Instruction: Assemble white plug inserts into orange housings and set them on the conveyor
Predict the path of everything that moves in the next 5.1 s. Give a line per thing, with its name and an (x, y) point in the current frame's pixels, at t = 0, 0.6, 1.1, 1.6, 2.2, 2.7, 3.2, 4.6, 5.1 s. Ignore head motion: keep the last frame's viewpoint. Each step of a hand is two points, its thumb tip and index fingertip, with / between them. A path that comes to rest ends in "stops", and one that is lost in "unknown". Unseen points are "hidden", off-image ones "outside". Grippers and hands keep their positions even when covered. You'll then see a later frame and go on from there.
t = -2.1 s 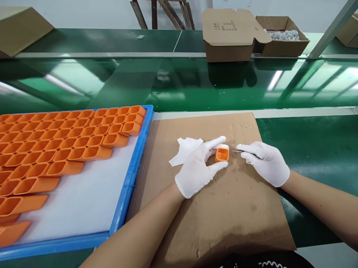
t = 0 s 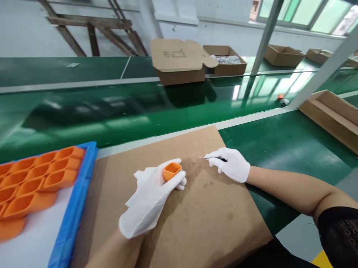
orange plastic housing: (182, 178) (187, 174) (189, 171) (200, 181) (214, 193) (208, 191) (193, 187) (203, 189) (202, 191)
metal tweezers: (214, 158) (245, 122) (277, 105) (259, 110) (228, 179) (233, 182) (236, 170) hidden (231, 186)
white insert with orange plug cap: (282, 100) (282, 100) (282, 100) (250, 110) (195, 183) (203, 181) (209, 182) hidden (214, 193)
right hand: (210, 159)/(205, 163) (242, 123)/(243, 128) (273, 108)/(275, 109) (252, 113)/(251, 113) (213, 175)/(207, 164) (216, 172)/(210, 160) (222, 171)/(208, 163) unknown

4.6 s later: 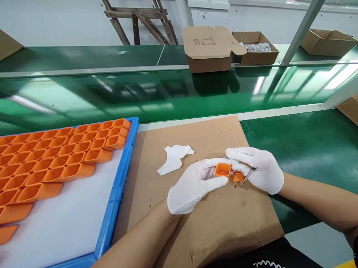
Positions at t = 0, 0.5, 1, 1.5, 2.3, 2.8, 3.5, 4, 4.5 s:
orange plastic housing: (223, 170) (222, 172) (223, 172) (227, 181) (224, 173) (230, 177) (222, 174) (217, 165) (218, 167)
metal tweezers: hidden (248, 174) (253, 166) (255, 166) (248, 174) (251, 162) (257, 161) (262, 161) (262, 179)
white insert with orange plug cap: hidden (238, 172) (237, 164) (240, 164) (235, 159) (238, 164) (235, 162) (238, 161) (236, 166)
left hand: (232, 180)/(237, 165) (230, 178)/(236, 164) (233, 182)/(239, 164) (234, 197)/(241, 179) (233, 177)/(238, 163) (239, 187)/(241, 168) (229, 185)/(236, 169) (225, 170)/(220, 153) (225, 171)/(224, 159)

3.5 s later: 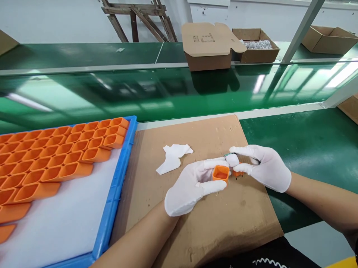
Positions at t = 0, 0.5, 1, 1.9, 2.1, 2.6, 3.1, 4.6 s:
orange plastic housing: (220, 173) (216, 164) (217, 167) (219, 174) (220, 174) (229, 179) (220, 172) (222, 174)
metal tweezers: (257, 161) (261, 160) (261, 179) (253, 189) (255, 188) (260, 183) (259, 191) (236, 203)
white insert with orange plug cap: (234, 162) (239, 161) (237, 166) (233, 172) (234, 170) (239, 165) (237, 172) (228, 170)
left hand: (228, 185)/(235, 169) (224, 170)/(219, 153) (224, 170)/(223, 158) (225, 176)/(227, 163) (223, 175)/(229, 161) (228, 179)/(242, 167) (222, 175)/(223, 161) (222, 177)/(229, 160)
right hand: (235, 167)/(227, 153) (239, 162)/(233, 153) (242, 166)/(231, 156) (234, 172)/(230, 163) (239, 169)/(231, 161) (240, 166)/(237, 156) (242, 169)/(235, 161) (242, 185)/(230, 167)

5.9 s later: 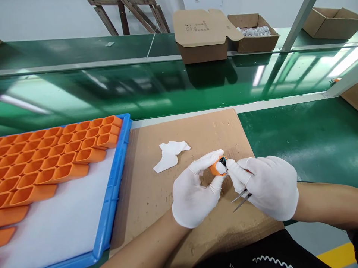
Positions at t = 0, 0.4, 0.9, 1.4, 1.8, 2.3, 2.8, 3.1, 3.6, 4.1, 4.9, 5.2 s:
orange plastic housing: (216, 167) (219, 170) (218, 168) (220, 170) (221, 164) (221, 169) (221, 168) (225, 174) (220, 165) (215, 161) (214, 176) (207, 162)
metal tweezers: (242, 199) (245, 201) (245, 175) (246, 155) (242, 178) (234, 190) (240, 178) (243, 170) (249, 157) (255, 160) (246, 153) (266, 144)
white insert with orange plug cap: (223, 165) (224, 168) (228, 170) (234, 173) (231, 164) (225, 165) (230, 173) (234, 179) (226, 171) (237, 160) (230, 154) (233, 141)
left hand: (221, 171)/(220, 159) (223, 173)/(224, 160) (227, 172)/(223, 161) (227, 172)/(228, 157) (222, 168)/(224, 155) (221, 171)/(230, 157) (223, 171)/(227, 156) (230, 175)/(233, 164) (222, 169)/(223, 154) (220, 167)/(219, 154) (226, 187)/(224, 170) (217, 170)/(213, 154)
right hand: (237, 164)/(235, 172) (235, 170)/(229, 174) (224, 169)/(214, 164) (223, 169)/(228, 174) (236, 164)/(241, 173) (243, 169)/(242, 178) (231, 162)/(225, 158) (224, 177)/(228, 177) (226, 174)/(223, 169) (247, 162)/(247, 169) (234, 160)/(222, 154) (235, 143)/(230, 136)

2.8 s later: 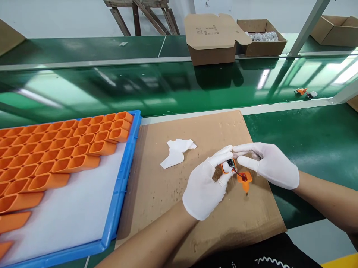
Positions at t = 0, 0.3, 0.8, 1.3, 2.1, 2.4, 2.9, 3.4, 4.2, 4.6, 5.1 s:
orange plastic housing: (227, 167) (230, 173) (225, 164) (221, 160) (221, 173) (214, 160) (213, 163) (213, 169) (218, 165) (218, 164) (221, 171)
metal tweezers: (245, 177) (249, 170) (255, 158) (261, 161) (252, 153) (274, 145) (255, 183) (248, 187) (246, 187) (254, 151) (244, 158)
white insert with orange plug cap: (235, 172) (239, 178) (232, 170) (242, 160) (237, 154) (241, 140) (227, 163) (224, 164) (225, 161) (224, 162) (228, 168)
left hand: (228, 170)/(233, 155) (235, 174)/(239, 163) (227, 168)/(230, 154) (225, 166)/(225, 153) (232, 185)/(231, 168) (223, 168)/(221, 152) (217, 163)/(219, 147) (217, 167)/(226, 151) (225, 167)/(228, 154) (227, 166)/(225, 148) (224, 167)/(232, 155)
right hand: (237, 162)/(231, 157) (230, 175)/(233, 176) (232, 173)/(228, 168) (253, 162)/(252, 169) (240, 159)/(228, 153) (243, 143)/(238, 136) (241, 157)/(224, 153) (240, 158)/(222, 155) (241, 170)/(230, 162) (229, 163)/(221, 152) (219, 180)/(212, 158)

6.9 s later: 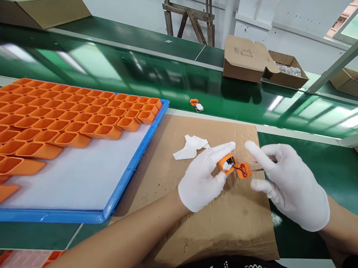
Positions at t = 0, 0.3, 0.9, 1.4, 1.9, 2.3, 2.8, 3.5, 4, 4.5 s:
orange plastic housing: (226, 164) (227, 165) (234, 176) (234, 184) (229, 189) (227, 193) (228, 194) (223, 166) (224, 170) (228, 174)
metal tweezers: (257, 170) (244, 171) (275, 159) (327, 163) (287, 185) (280, 193) (280, 193) (241, 160) (237, 161) (239, 165)
white insert with orange plug cap: (234, 167) (235, 169) (241, 185) (235, 198) (227, 199) (224, 204) (228, 205) (234, 169) (236, 173) (239, 179)
left hand: (224, 165)/(237, 148) (230, 169)/(239, 151) (246, 190)/(248, 176) (232, 209)/(245, 194) (223, 209)/(238, 196) (225, 217)/(235, 201) (225, 218)/(235, 199) (238, 174)/(232, 167) (241, 178)/(235, 170) (241, 184)/(236, 174)
right hand: (252, 173)/(240, 155) (260, 163)/(244, 170) (257, 149)/(262, 176) (309, 154)/(281, 155) (266, 199)/(259, 188) (257, 201)/(253, 198) (259, 201)/(253, 196) (256, 159)/(244, 159) (260, 160)/(247, 164) (259, 164)/(246, 171)

